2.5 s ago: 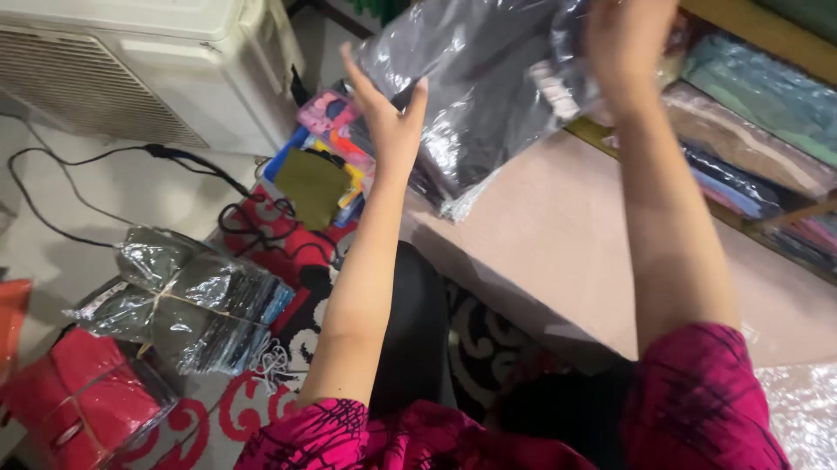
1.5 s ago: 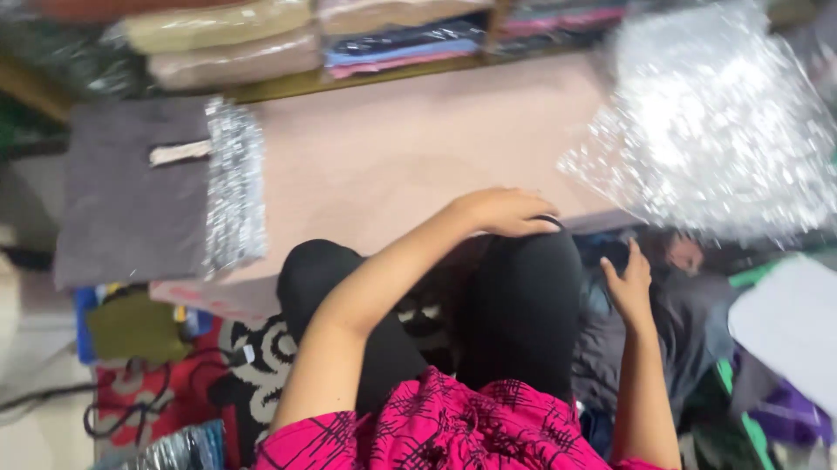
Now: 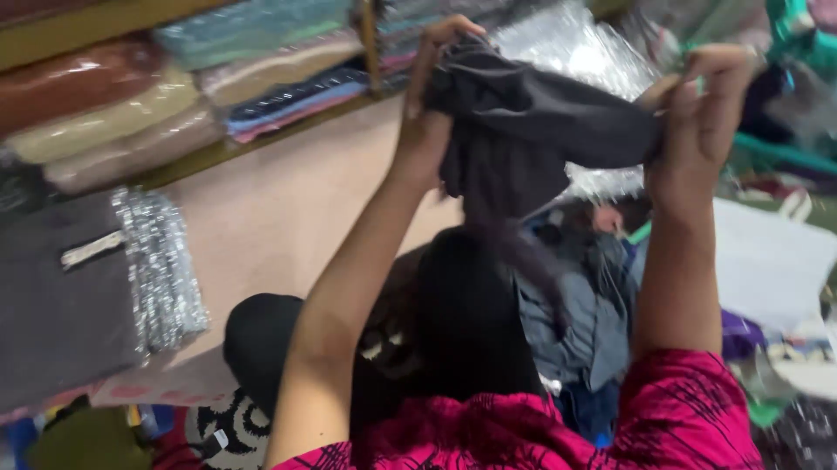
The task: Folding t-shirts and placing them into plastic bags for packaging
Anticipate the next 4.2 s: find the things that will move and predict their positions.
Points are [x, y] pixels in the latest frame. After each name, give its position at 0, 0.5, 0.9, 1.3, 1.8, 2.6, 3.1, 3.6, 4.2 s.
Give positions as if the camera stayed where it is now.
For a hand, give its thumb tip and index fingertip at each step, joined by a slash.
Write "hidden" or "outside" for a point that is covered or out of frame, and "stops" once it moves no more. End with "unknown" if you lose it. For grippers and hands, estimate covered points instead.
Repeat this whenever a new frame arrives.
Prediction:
gray long-sleeved t-shirt with tag: [523, 131] [362, 247] [304, 140] [243, 124] [295, 207] [299, 240] [186, 194] [322, 132] [337, 149]
left hand: [471, 82]/[481, 37] [202, 210]/[208, 153] outside/[9, 79] [53, 240]/[53, 186] [242, 340]/[245, 334] [158, 340]/[200, 301] outside [218, 54]/[189, 40] [311, 287]/[273, 282]
right hand: [687, 86]/[686, 70] [470, 216]/[476, 208] [466, 13]/outside [434, 41]/[383, 7] [473, 170]/[455, 162] [506, 101]/[495, 94] [596, 105]/[586, 65] [418, 58]/outside [443, 184]/[461, 147]

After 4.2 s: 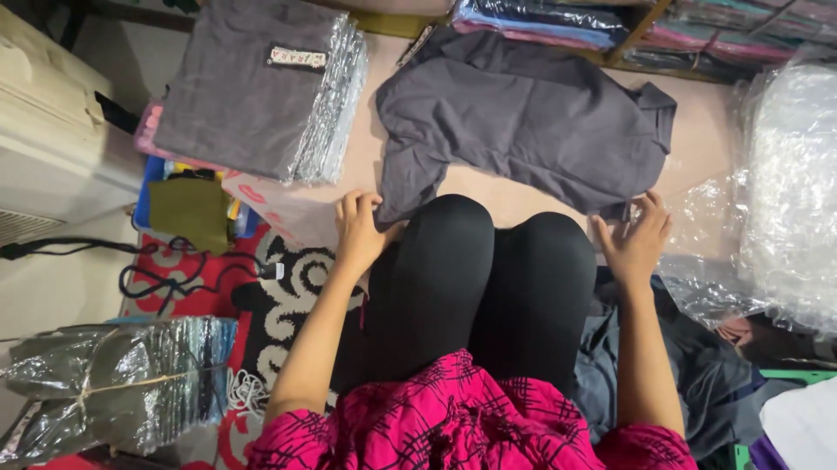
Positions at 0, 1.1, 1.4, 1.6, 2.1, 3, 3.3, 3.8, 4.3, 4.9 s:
gray long-sleeved t-shirt with tag: [523, 124] [516, 138] [505, 131] [514, 143] [519, 128] [511, 143] [503, 134] [526, 121] [528, 126] [512, 127]
left hand: [408, 227]/[381, 201] [386, 171]/[385, 151] [388, 115]/[361, 107] [371, 122]/[365, 114] [395, 182]/[374, 148] [360, 238]/[347, 260] [348, 186]/[330, 133] [416, 82]/[409, 67] [406, 111]/[396, 109] [371, 147]/[364, 143]
right hand: [589, 218]/[634, 197] [648, 157]/[659, 137] [621, 111]/[642, 96] [668, 93]/[686, 91] [585, 200]/[611, 168] [623, 254]/[618, 240] [641, 238]/[635, 234] [646, 188]/[673, 168] [651, 204]/[679, 179] [647, 222]/[663, 194]

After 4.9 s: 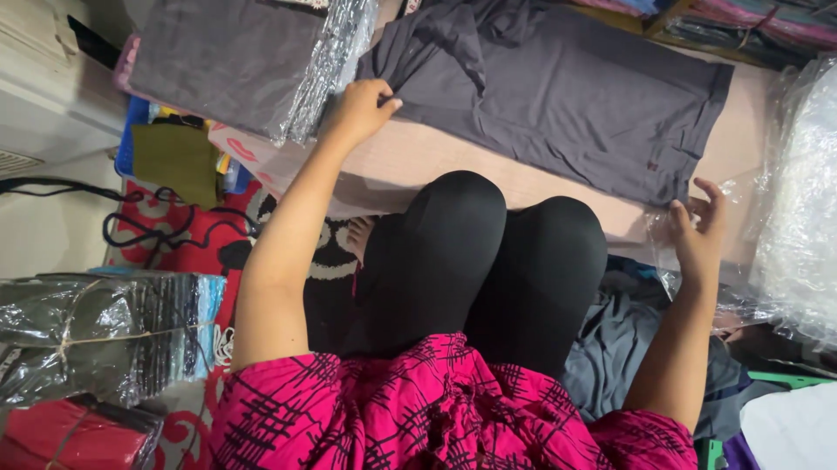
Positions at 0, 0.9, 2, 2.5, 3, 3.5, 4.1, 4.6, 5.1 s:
gray long-sleeved t-shirt with tag: [549, 94] [543, 113] [546, 108] [544, 102] [543, 99] [545, 100] [547, 105] stops
left hand: [395, 103]/[388, 98] [424, 175]/[425, 140] [426, 168]/[414, 120] [418, 167]/[408, 119] [419, 168]/[419, 122] [418, 167]/[422, 124] [423, 169]/[423, 126] [425, 171]/[428, 128] [410, 162]/[415, 128]
right hand: [676, 208]/[699, 180] [469, 108]/[459, 79] outside [540, 99]/[561, 87] outside unknown

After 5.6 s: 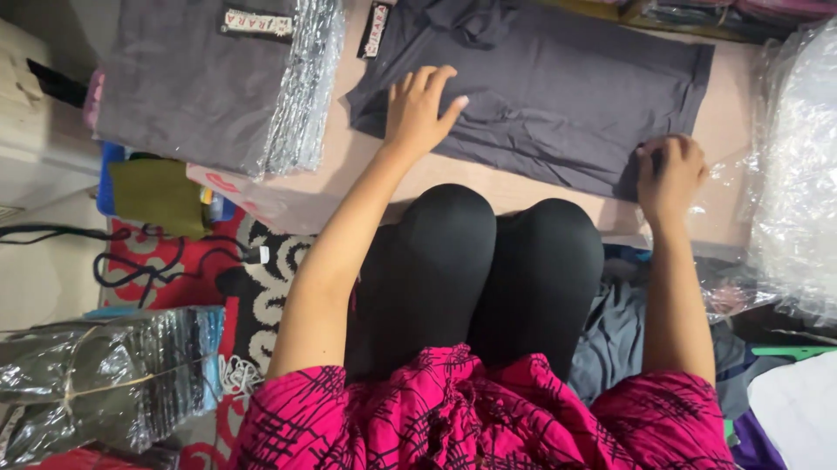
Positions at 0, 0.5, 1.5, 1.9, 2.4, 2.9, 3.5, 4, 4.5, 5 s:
gray long-sleeved t-shirt with tag: [536, 94] [535, 100] [532, 93] [530, 91] [522, 97] [526, 129] [523, 126] [516, 139] stops
left hand: [458, 104]/[452, 81] [410, 142]/[422, 140] [358, 124]/[362, 116] [364, 139]/[375, 122] [348, 134]/[354, 127] [381, 140]/[387, 122] outside [440, 40]/outside outside [376, 135]/[382, 113]
right hand: [643, 152]/[651, 143] [652, 150]/[669, 129] [657, 174]/[656, 172] [624, 204]/[627, 176] [656, 195]/[651, 180] [657, 191]/[647, 166] [638, 101]/[648, 69] [652, 77]/[666, 51] [683, 65]/[687, 60] [648, 162]/[658, 153]

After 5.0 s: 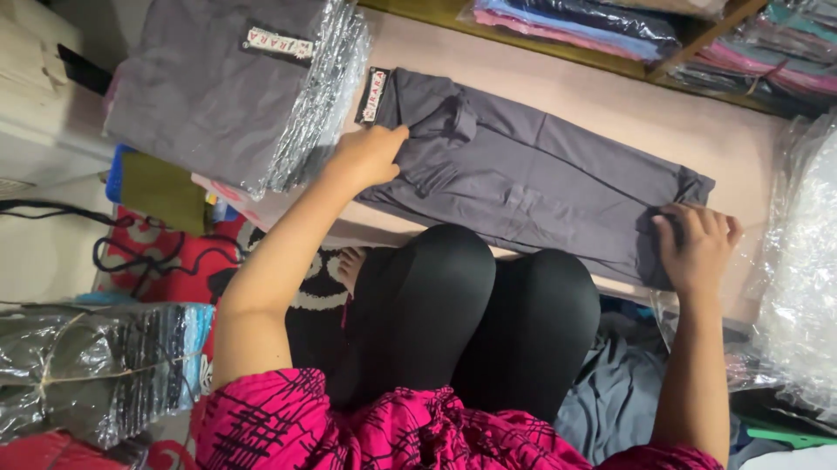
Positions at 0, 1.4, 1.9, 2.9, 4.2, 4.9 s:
left hand: [389, 162]/[397, 141] [406, 103]/[418, 94] [404, 104]/[409, 97] [402, 111]/[407, 100] [392, 149]/[379, 126] [397, 204]/[371, 195]
right hand: [660, 216]/[670, 209] [574, 181]/[566, 157] [444, 173]/[436, 159] [475, 379]/[469, 327] [608, 200]/[642, 165] [429, 107]/[413, 74]

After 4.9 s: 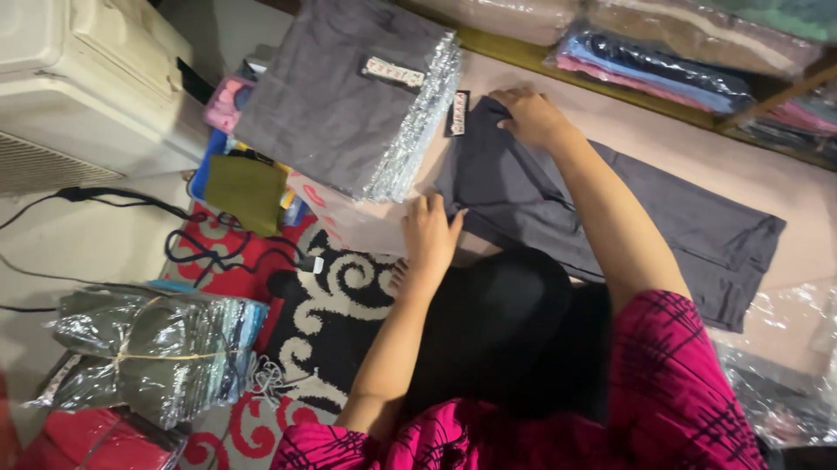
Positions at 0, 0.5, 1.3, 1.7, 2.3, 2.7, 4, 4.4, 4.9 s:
gray long-sleeved t-shirt with tag: [604, 215] [603, 207] [661, 226] [668, 234] [649, 230] [663, 224] [584, 184] [599, 167] [580, 175]
left hand: [464, 214]/[440, 202] [489, 203]/[475, 179] [697, 298]/[719, 293] [726, 269]/[730, 266] [727, 209]/[713, 193] [756, 198]/[744, 187] [514, 202]/[486, 202] [508, 207]/[498, 204] [532, 129]/[521, 133]
right hand: [503, 125]/[492, 91] [536, 105]/[527, 82] [760, 212]/[768, 198] [817, 288]/outside [676, 302]/[674, 302] [699, 278]/[683, 267] [636, 242]/[636, 241] [634, 252]/[635, 247] [657, 183]/[661, 171]

